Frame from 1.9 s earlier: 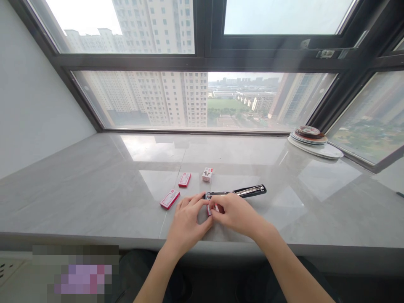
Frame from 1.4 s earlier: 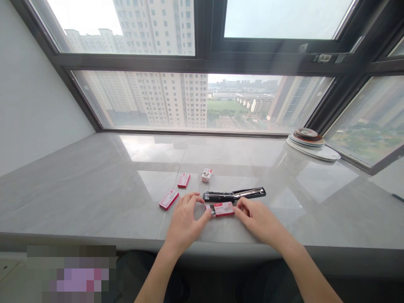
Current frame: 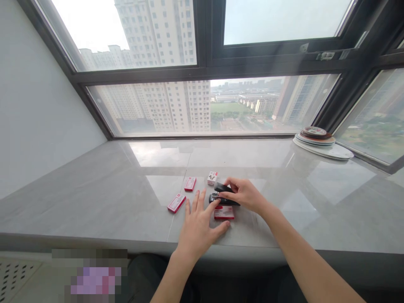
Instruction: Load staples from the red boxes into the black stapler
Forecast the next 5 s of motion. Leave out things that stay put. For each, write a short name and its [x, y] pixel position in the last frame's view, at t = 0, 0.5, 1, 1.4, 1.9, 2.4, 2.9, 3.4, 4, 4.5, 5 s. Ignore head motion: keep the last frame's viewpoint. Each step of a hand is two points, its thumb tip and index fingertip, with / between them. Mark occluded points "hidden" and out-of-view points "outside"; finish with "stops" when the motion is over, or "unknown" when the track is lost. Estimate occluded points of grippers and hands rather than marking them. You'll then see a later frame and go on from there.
black stapler: [224, 194] [232, 195] [237, 197] [238, 198] [213, 200] [167, 185] stops
red staple box: [224, 213] [193, 212] [191, 201] hidden hidden hidden hidden [156, 193] stops
small red staple box: [190, 183] [190, 183] [190, 183] [200, 180] [197, 187] [181, 184] [168, 181] [155, 179] stops
small white patterned box: [213, 178] [213, 178] [213, 178] [213, 178] [205, 189] [160, 181] stops
left hand: [225, 222]/[221, 201] [198, 215]/[193, 208] [196, 201]/[192, 180] [215, 192]/[211, 176] [205, 203]/[206, 192] [160, 188]/[163, 181] [170, 186]/[173, 178] [215, 203]/[211, 188] stops
right hand: [222, 194]/[227, 191] [234, 196]/[233, 191] [238, 197]/[238, 191] [238, 195]/[238, 191] [214, 195]/[211, 195] [165, 181]/[167, 188] [205, 188]/[206, 179] [226, 206]/[227, 190] [229, 205]/[229, 190] unknown

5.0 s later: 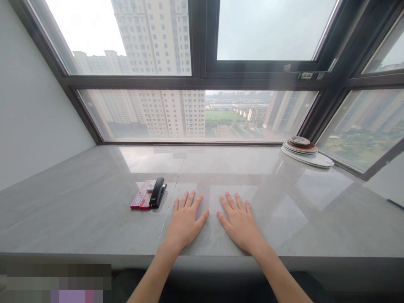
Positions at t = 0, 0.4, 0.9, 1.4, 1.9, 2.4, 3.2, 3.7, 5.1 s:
black stapler: [158, 193] [158, 193] [158, 193] [158, 193] [158, 193] [158, 193] [158, 193] [158, 193] [219, 192]

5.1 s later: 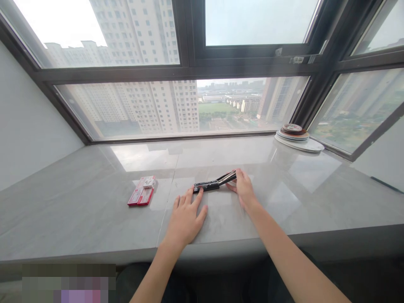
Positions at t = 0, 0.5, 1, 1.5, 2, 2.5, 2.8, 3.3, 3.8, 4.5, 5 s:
black stapler: [216, 183] [219, 182] [219, 182] [219, 182] [219, 182] [219, 182] [219, 182] [219, 182] [219, 182] [221, 192] [222, 191]
red staple box: [145, 197] [145, 197] [145, 197] [171, 208] [214, 204] [210, 203] [206, 206] [215, 205] [211, 207] stops
left hand: [205, 207]/[205, 190] [205, 205]/[207, 189] [186, 201]/[185, 188] [167, 212]/[169, 205] [212, 211]/[212, 195] [206, 211]/[208, 193] [205, 211]/[207, 193] [201, 201]/[204, 197] [199, 191]/[196, 183] [206, 203]/[202, 199] [206, 203]/[201, 198]
right hand: [238, 169]/[234, 172] [243, 189]/[250, 176] [233, 206]/[230, 196] [232, 208]/[228, 199] [222, 198]/[223, 203] [219, 199]/[218, 202] [214, 201]/[214, 205] [225, 209]/[221, 202] [209, 212]/[207, 208] [210, 195]/[207, 195] [216, 200]/[216, 200]

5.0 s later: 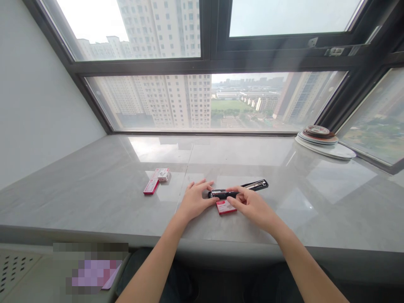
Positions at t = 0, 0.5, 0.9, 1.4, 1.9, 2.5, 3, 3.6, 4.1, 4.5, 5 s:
black stapler: [237, 190] [226, 190] [222, 190] [236, 191] [233, 193] stops
red staple box: [226, 207] [226, 207] [226, 207] [211, 206] [217, 201] [225, 202] [231, 208] stops
red staple box: [151, 186] [151, 186] [151, 186] [151, 186] [151, 186] [151, 186] [153, 186] [192, 199] [224, 200] stops
small red staple box: [157, 174] [157, 174] [157, 174] [157, 174] [157, 174] [157, 174] [157, 174] [157, 174] [157, 174] [157, 183] [158, 194]
left hand: [219, 200]/[214, 195] [219, 200]/[214, 197] [211, 198]/[215, 188] [216, 215]/[227, 201] [218, 210]/[220, 192] [231, 213]/[228, 194] [163, 188]/[151, 184] [200, 206]/[194, 192] [233, 214]/[229, 191] [170, 171]/[172, 164] [162, 199]/[157, 187]

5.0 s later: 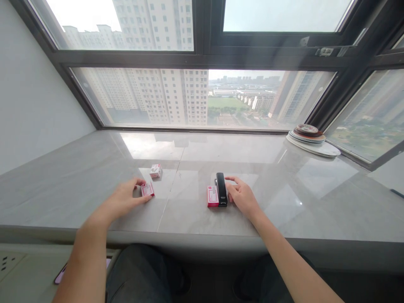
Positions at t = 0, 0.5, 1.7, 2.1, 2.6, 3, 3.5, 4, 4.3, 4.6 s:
black stapler: [222, 189] [222, 190] [222, 189] [220, 189] [269, 184] [275, 183] [283, 181] stops
red staple box: [213, 205] hidden [213, 205] [213, 206] [263, 200] [278, 195] stops
red staple box: [213, 195] hidden [213, 202] [213, 203] [263, 197] [277, 192] stops
small red staple box: [147, 190] [214, 192] [213, 191] [213, 193] [263, 188] [278, 184] stops
small white patterned box: [155, 171] [155, 171] [207, 177] [209, 179] [242, 175] [267, 171] stops
left hand: [151, 195]/[147, 183] [218, 204]/[219, 184] [206, 171]/[205, 181] [209, 180]/[209, 185] unknown
right hand: [228, 183]/[225, 180] [225, 186]/[222, 182] [213, 207]/[219, 194] [213, 208]/[216, 197] [262, 200]/[265, 196] unknown

